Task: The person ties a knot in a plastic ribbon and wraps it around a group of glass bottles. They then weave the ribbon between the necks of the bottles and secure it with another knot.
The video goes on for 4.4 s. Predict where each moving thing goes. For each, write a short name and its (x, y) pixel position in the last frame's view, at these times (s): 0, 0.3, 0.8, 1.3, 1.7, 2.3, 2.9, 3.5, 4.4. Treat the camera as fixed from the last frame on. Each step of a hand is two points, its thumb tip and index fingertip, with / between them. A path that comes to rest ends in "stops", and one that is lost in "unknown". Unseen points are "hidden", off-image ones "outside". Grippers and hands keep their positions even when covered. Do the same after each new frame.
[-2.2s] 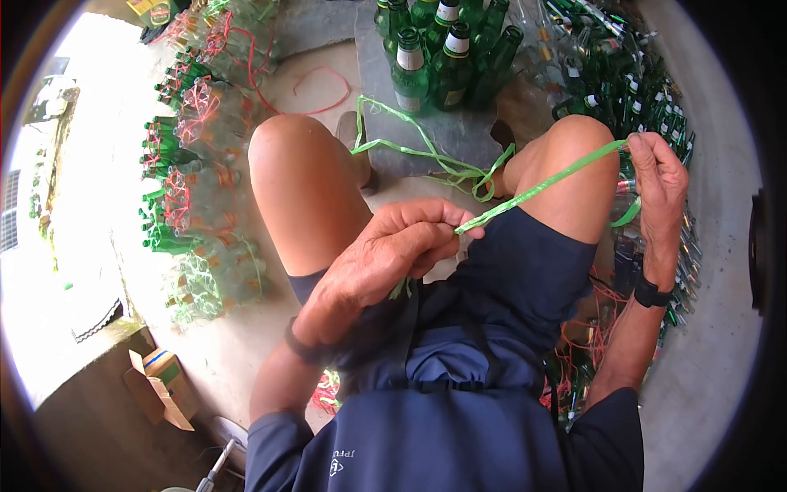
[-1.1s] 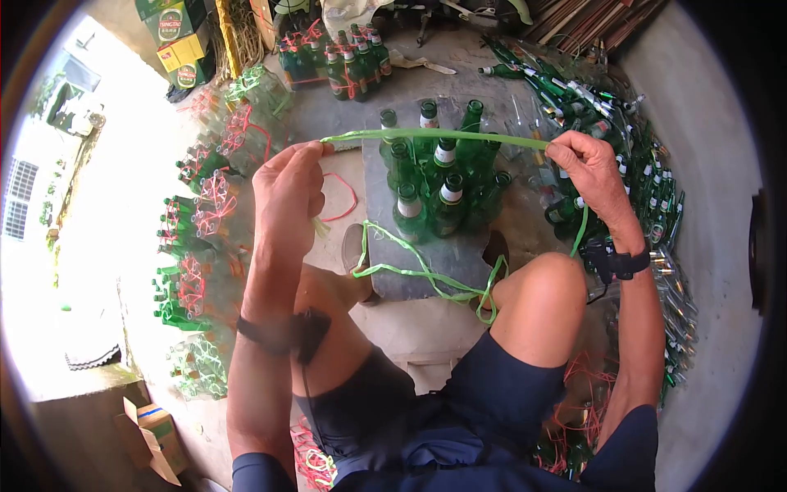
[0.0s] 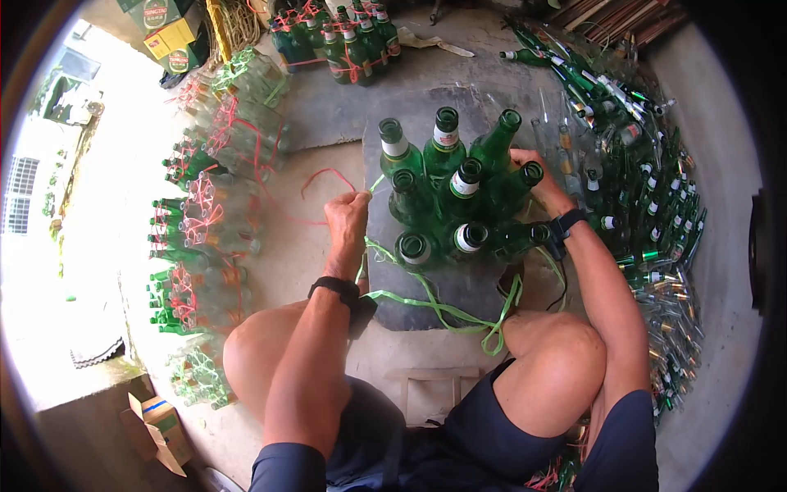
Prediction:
green plastic ribbon: (376, 184) (382, 193) (412, 274) (432, 297) (450, 308) (462, 309) (465, 294) (472, 278) (482, 275)
left hand: (367, 191)/(367, 197) (376, 206)/(375, 211) (385, 229)/(386, 233) (403, 265)/(404, 271) (435, 292)/(439, 295) (450, 282)/(455, 286) (452, 271)/(459, 272) (470, 275)/(476, 275) (488, 272)/(494, 274)
right hand: (503, 166)/(506, 169) (502, 178)/(499, 183) (519, 219)/(516, 221) (521, 254)/(516, 260) (517, 278)/(520, 285) (498, 288)/(500, 285) (487, 278)/(488, 283) (485, 304)/(491, 300) (504, 307)/(508, 317)

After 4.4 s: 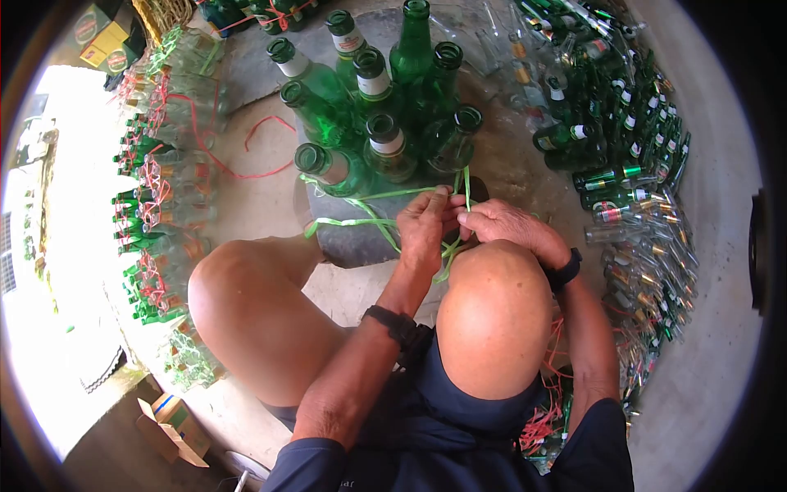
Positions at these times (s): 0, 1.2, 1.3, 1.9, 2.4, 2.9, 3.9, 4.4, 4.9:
green plastic ribbon: (433, 191) (442, 190) (441, 191) (442, 193) (446, 187) (449, 186) stops
left hand: (439, 186)/(448, 188) (447, 188)/(446, 202) (448, 188)/(446, 204) (449, 188)/(449, 207) (440, 186)/(442, 182) (444, 189)/(442, 185) (456, 188)/(456, 182) (459, 184)/(461, 187) (455, 182)/(455, 199)
right hand: (462, 223)/(471, 236) (464, 175)/(470, 191) (465, 176)/(472, 189) (466, 174)/(469, 185) (484, 171)/(484, 180) (499, 169)/(498, 177) (496, 160)/(496, 171) (488, 148)/(480, 147) (465, 177)/(463, 184)

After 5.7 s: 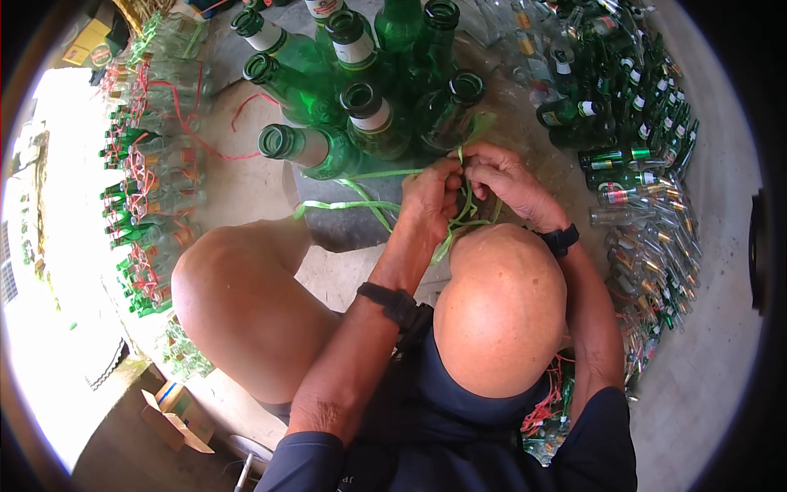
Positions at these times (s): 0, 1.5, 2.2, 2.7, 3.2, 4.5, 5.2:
green plastic ribbon: (455, 162) (434, 158) (439, 160) stops
left hand: (455, 160)/(449, 165) (445, 163)/(434, 170) (436, 165)/(434, 169) (436, 163)/(438, 169) (454, 163)/(460, 165) (443, 176)/(455, 183) (443, 173)/(452, 181)
right hand: (468, 169)/(458, 167) (477, 145)/(482, 143) (477, 144)/(484, 147) (479, 156)/(485, 162) (469, 182)/(476, 188) (455, 163)/(452, 165) (455, 164)/(451, 171)

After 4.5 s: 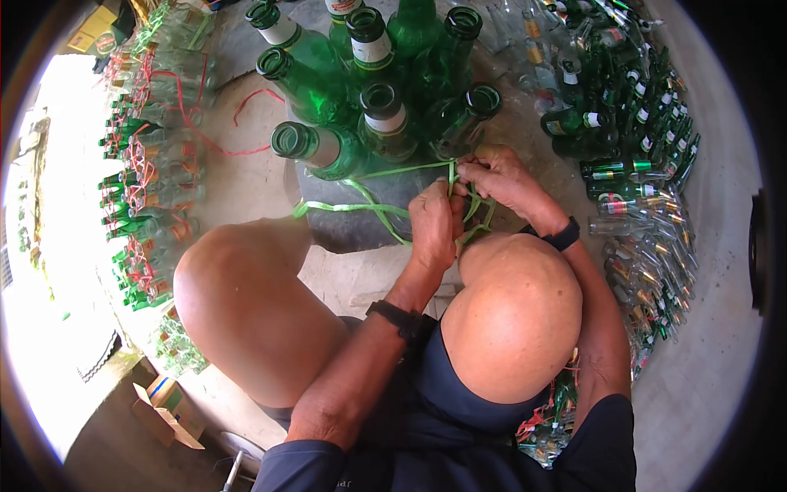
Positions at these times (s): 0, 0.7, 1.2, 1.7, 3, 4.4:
left hand: (449, 181)/(460, 188) (449, 178)/(457, 186) (451, 183)/(448, 175) (456, 174)/(456, 170) (455, 169)/(453, 169) (455, 172)/(459, 176)

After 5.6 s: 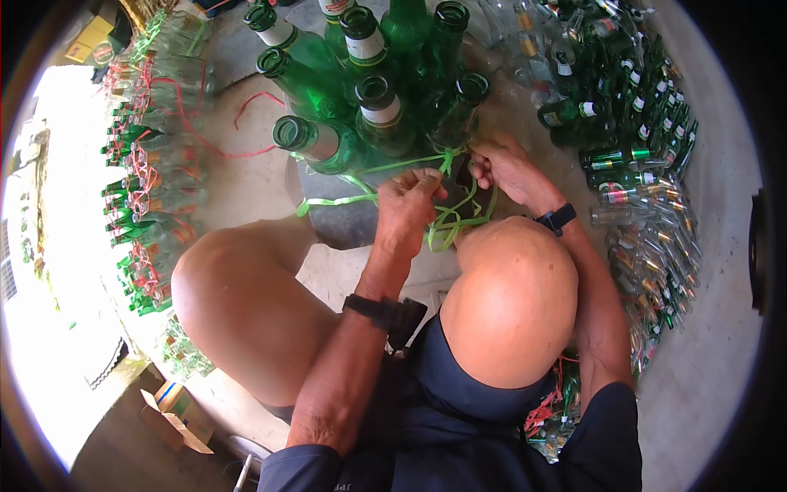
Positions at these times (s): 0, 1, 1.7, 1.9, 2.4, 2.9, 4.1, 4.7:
green plastic ribbon: (445, 157) (411, 207) stops
left hand: (436, 172)/(439, 181) (348, 183)/(348, 150) outside (343, 4)/outside outside outside outside outside
right hand: (473, 143)/(471, 152) (591, 141)/(581, 124) (380, 112)/(385, 85) (377, 115)/(393, 94) (376, 121)/(397, 99) (376, 125)/(400, 102) (397, 157)/(418, 139) (396, 165)/(418, 141)

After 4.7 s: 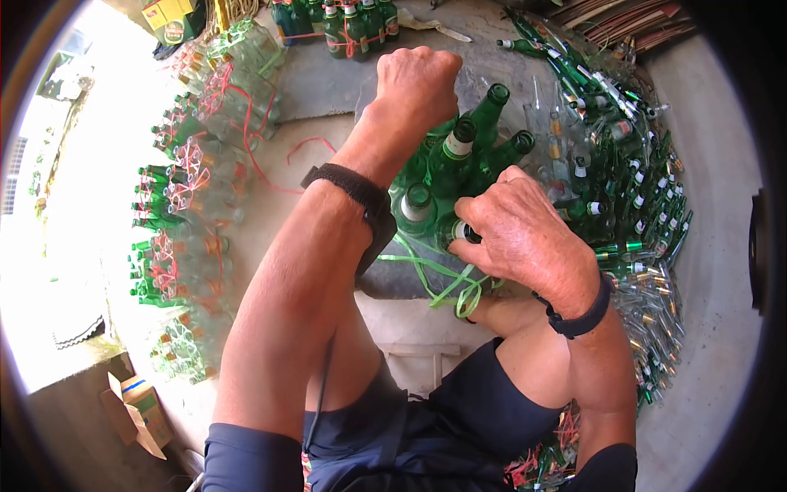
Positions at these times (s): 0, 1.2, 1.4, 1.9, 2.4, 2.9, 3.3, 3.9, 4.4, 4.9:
single green glass bottle: hidden hidden hidden hidden hidden (653, 284) (653, 284) (653, 284) (605, 249) (603, 252)
right hand: (467, 239)/(485, 226) (457, 143)/(473, 125) (448, 142)/(466, 128) (449, 162)/(471, 153) (453, 170)/(472, 165) (475, 160)/(494, 157) (617, 155)/(618, 168) (597, 210)/(609, 204) (600, 232)/(610, 230) (614, 256)/(620, 259)

